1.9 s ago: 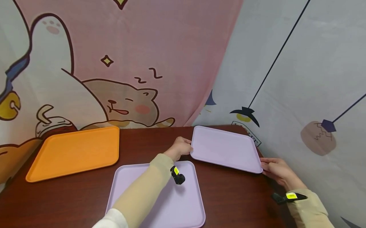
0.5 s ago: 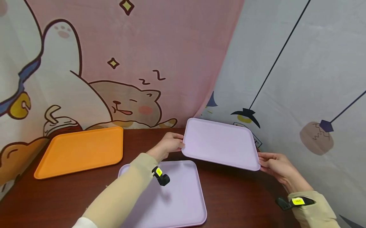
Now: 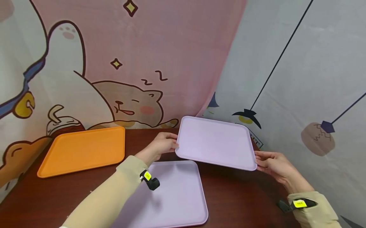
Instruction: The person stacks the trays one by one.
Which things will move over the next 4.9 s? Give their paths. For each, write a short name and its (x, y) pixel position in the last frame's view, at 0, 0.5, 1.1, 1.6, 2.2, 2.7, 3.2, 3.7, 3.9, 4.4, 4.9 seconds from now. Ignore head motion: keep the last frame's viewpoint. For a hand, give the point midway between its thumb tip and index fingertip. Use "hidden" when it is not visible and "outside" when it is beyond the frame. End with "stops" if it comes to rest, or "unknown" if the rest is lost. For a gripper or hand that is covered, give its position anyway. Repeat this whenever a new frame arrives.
light purple plastic tray: (215, 142) (206, 142) (198, 143) (188, 145) (181, 148) (176, 150) (172, 152) (169, 153) (168, 154) (165, 155) (163, 157)
left hand: (183, 142) (173, 144) (162, 147) (151, 151) (143, 156) (137, 159) (133, 161) (129, 163) (127, 164) (124, 166) (122, 168)
right hand: (258, 158) (249, 156) (241, 156) (233, 156) (228, 158) (223, 160) (220, 161) (217, 162) (216, 162) (213, 163) (212, 165)

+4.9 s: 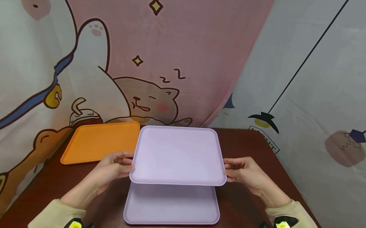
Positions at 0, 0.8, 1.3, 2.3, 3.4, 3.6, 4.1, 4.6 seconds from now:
light purple plastic tray: (178, 155) (177, 160) (177, 164) (176, 172) (175, 182) (175, 184) (174, 188) (173, 190)
left hand: (139, 162) (137, 168) (136, 173) (135, 180) (134, 191) (134, 193) (134, 198) (133, 199)
right hand: (227, 166) (226, 173) (226, 177) (227, 184) (226, 195) (225, 197) (223, 201) (222, 204)

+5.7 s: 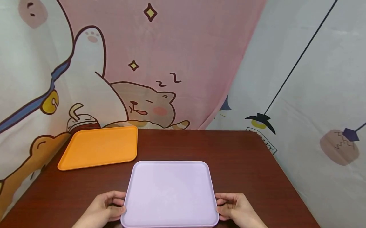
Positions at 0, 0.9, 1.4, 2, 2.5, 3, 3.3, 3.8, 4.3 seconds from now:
left hand: (131, 203) (122, 191) (122, 189) (120, 184) (111, 175) (99, 166) (94, 161) (86, 152) (71, 149)
right hand: (220, 204) (220, 191) (218, 188) (212, 182) (199, 171) (185, 164) (176, 160) (160, 156) (149, 152)

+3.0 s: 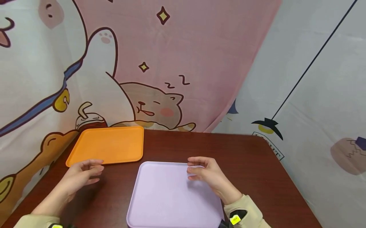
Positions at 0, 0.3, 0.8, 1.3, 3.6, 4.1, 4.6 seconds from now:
orange plastic tray: (108, 146) (108, 146) (108, 146) (108, 146) (110, 145) (113, 145) (121, 147)
left hand: (106, 165) (102, 159) (94, 151) (80, 147) unknown
right hand: (192, 166) (183, 162) (166, 157) (155, 153) (148, 150) (153, 150) (162, 152)

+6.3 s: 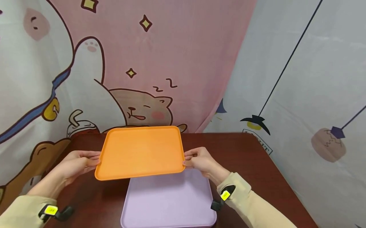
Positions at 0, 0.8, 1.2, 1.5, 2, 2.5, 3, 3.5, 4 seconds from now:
orange plastic tray: (142, 152) (152, 158) (157, 162) (161, 164) (165, 170) (169, 174) (171, 180) (171, 185) (171, 188)
left hand: (104, 159) (114, 164) (120, 168) (122, 170) (127, 175) (131, 180) (133, 187) (133, 191) (133, 195)
right hand: (186, 160) (198, 169) (203, 174) (207, 177) (212, 183) (217, 189) (219, 196) (219, 201) (218, 204)

